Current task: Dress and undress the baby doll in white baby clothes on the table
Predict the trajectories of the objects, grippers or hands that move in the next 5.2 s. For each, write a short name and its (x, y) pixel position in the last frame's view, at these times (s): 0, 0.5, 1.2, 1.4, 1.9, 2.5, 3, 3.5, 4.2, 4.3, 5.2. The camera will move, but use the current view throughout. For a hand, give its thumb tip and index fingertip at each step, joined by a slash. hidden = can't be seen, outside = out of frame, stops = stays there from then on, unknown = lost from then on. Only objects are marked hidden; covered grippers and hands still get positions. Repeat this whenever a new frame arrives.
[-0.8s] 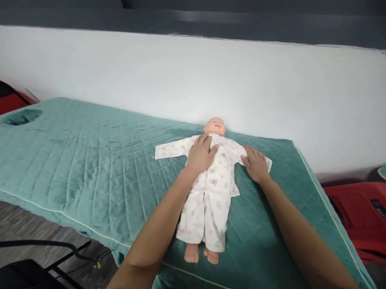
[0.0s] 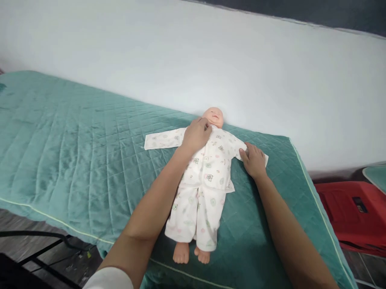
left hand: (208, 127)/(210, 131) (174, 174)/(178, 166) (194, 242)/(201, 236) (191, 252)/(197, 248) (191, 259)/(195, 250) (167, 263)/(171, 254) (169, 233)/(170, 235) (161, 258)/(161, 265) (182, 259)/(183, 247) (181, 259)/(182, 249) (196, 188)/(201, 186)
right hand: (241, 150)/(244, 144) (244, 170)/(249, 159) (218, 253)/(209, 244) (228, 264)/(219, 260) (225, 278)/(214, 273) (211, 277)/(202, 267) (195, 235)/(192, 234) (196, 267)/(190, 262) (193, 263)/(186, 257) (192, 263)/(186, 257) (219, 189)/(212, 184)

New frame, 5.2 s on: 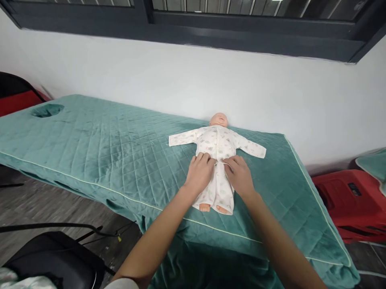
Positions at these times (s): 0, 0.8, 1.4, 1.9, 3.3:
left hand: (211, 165)/(215, 165) (197, 141)/(200, 143) (206, 133)/(210, 134) unknown
right hand: (227, 165)/(222, 163) (239, 148)/(236, 148) (241, 138)/(238, 134) (243, 139)/(237, 136) (254, 156)/(260, 149)

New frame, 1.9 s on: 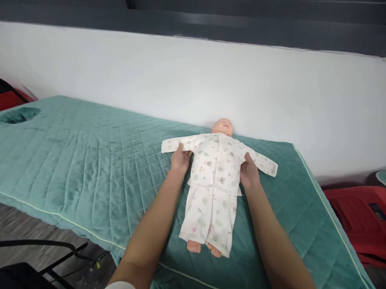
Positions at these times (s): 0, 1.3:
right hand: (247, 153)/(239, 148) (260, 173)/(266, 164)

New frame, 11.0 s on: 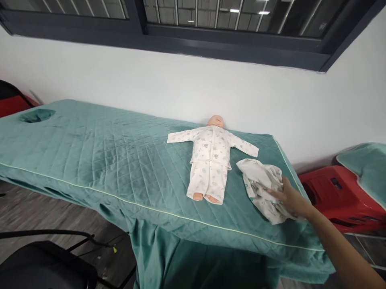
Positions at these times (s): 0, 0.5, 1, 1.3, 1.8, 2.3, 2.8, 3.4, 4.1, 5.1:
crumpled white garment with teal print: (267, 189) (263, 184) (264, 174) (265, 167) stops

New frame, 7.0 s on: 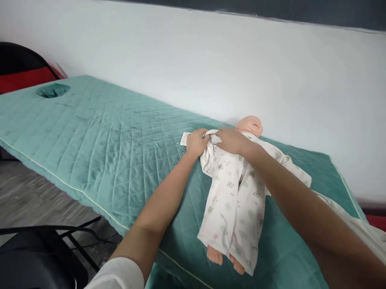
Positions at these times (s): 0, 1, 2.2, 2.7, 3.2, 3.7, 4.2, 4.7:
baby doll in white printed romper: (238, 181) (245, 188) (241, 185) (236, 186) (238, 188) (230, 182) (225, 182) (232, 181)
white printed baby jacket: (212, 159) (214, 158) (269, 172) (271, 170) (269, 175) (266, 172) stops
left hand: (207, 135)/(210, 134) (200, 138)/(205, 131) (271, 155)/(268, 157) (271, 151)/(273, 145) (275, 160)/(274, 161) (267, 152)/(269, 152) (263, 150)/(267, 149) (245, 139)/(243, 136)
right hand: (219, 143)/(216, 140) (217, 139)/(217, 136) (280, 160)/(280, 150) (288, 163)/(287, 154) (287, 161)/(288, 155) (292, 166)/(295, 159) (297, 162)/(299, 161) (290, 154)/(292, 149)

